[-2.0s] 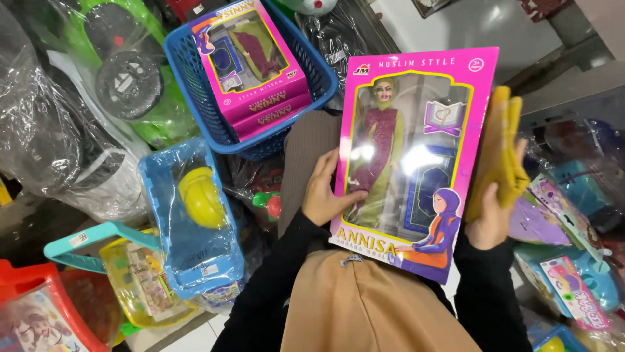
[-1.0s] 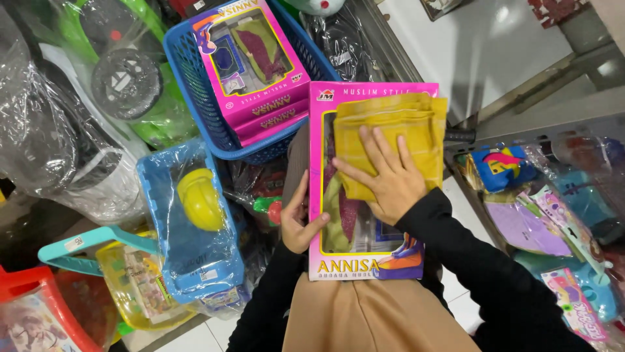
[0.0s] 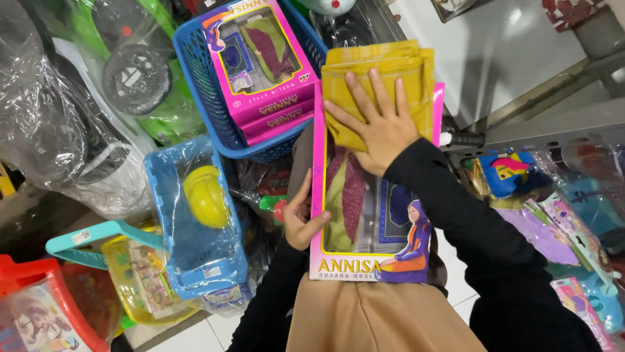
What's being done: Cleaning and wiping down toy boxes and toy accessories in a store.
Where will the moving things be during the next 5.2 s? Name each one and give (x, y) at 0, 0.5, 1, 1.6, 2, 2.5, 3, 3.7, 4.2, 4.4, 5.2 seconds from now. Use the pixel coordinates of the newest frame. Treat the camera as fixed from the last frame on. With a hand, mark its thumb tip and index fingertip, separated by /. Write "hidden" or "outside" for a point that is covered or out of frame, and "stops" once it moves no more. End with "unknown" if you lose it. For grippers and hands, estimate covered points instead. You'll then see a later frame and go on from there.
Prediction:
folded yellow cloth: (379, 96) (354, 147) (379, 177) (422, 149) (410, 166) (392, 163) (431, 106) (341, 128) (371, 141) (354, 175) (395, 185)
left hand: (328, 214)/(312, 172) (321, 214)/(310, 175) (322, 208)/(307, 169) (317, 204)/(304, 169) (316, 203)/(304, 169) (313, 203)/(303, 170) (314, 203)/(305, 170) (314, 202)/(305, 171) (298, 197)/(305, 174) (314, 217)/(306, 173) (312, 204)/(304, 170)
right hand: (352, 157)/(321, 109) (345, 202)/(309, 155) (370, 223)/(337, 183) (389, 204)/(367, 162) (392, 218)/(356, 176) (368, 223)/(343, 181) (389, 163)/(371, 106) (343, 179)/(297, 148) (344, 203)/(316, 157) (346, 225)/(310, 186) (377, 231)/(349, 185)

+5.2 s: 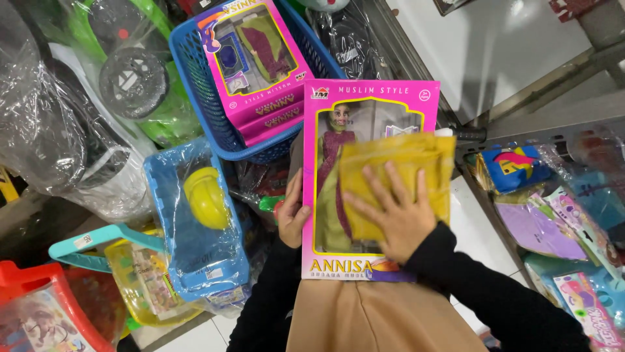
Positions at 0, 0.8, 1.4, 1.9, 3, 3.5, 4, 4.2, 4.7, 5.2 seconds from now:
pink Annisa doll box: (366, 182) (375, 167) (372, 154) (372, 156) (375, 160) (375, 160) (366, 159) stops
folded yellow cloth: (395, 188) (392, 215) (408, 153) (376, 119) (366, 203) (378, 222) (357, 230) (347, 225) (358, 216) (415, 205)
left hand: (311, 208)/(303, 172) (314, 193)/(304, 164) (313, 184)/(304, 154) (324, 211)/(306, 156) (276, 197)/(306, 157) (314, 172)/(301, 136) (307, 162)/(297, 129) (308, 161)/(297, 130) (309, 162)/(298, 132) (310, 166)/(300, 135)
right hand: (378, 234)/(348, 188) (369, 257)/(349, 217) (359, 208)/(343, 163) (345, 174)/(316, 130) (352, 261)/(318, 230) (370, 272)/(336, 250) (361, 281)/(317, 257) (350, 279)/(310, 259) (357, 267)/(317, 247) (399, 267)/(368, 235)

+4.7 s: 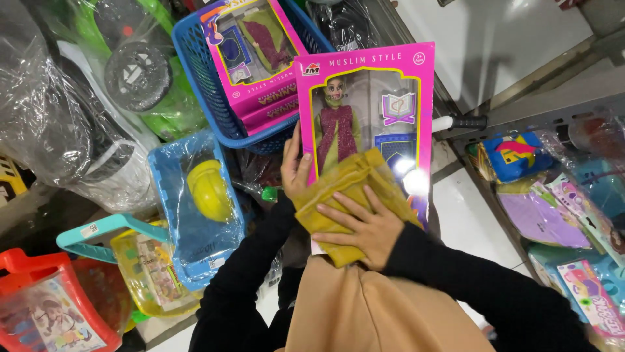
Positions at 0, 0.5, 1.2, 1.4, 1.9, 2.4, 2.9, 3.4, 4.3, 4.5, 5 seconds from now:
folded yellow cloth: (356, 206) (413, 196) (426, 154) (390, 176) (380, 108) (372, 66) (356, 199) (357, 182) (341, 211) (342, 202) (392, 224)
left hand: (308, 154)/(297, 124) (310, 157)/(300, 126) (313, 161)/(301, 130) (313, 159)/(302, 129) (318, 160)/(305, 129) (315, 160)/(304, 130) (299, 140)/(298, 117) (306, 138)/(306, 115) (309, 136)/(309, 119) (310, 136)/(310, 119) (311, 138)/(303, 110)
right hand: (356, 257)/(315, 236) (398, 257)/(366, 225) (394, 215)/(364, 173) (381, 213)/(350, 170) (361, 156)/(331, 115) (339, 135)/(311, 92) (362, 245)/(316, 221) (357, 233)/(316, 199) (348, 259)/(305, 235) (340, 259)/(298, 220) (395, 267)/(351, 240)

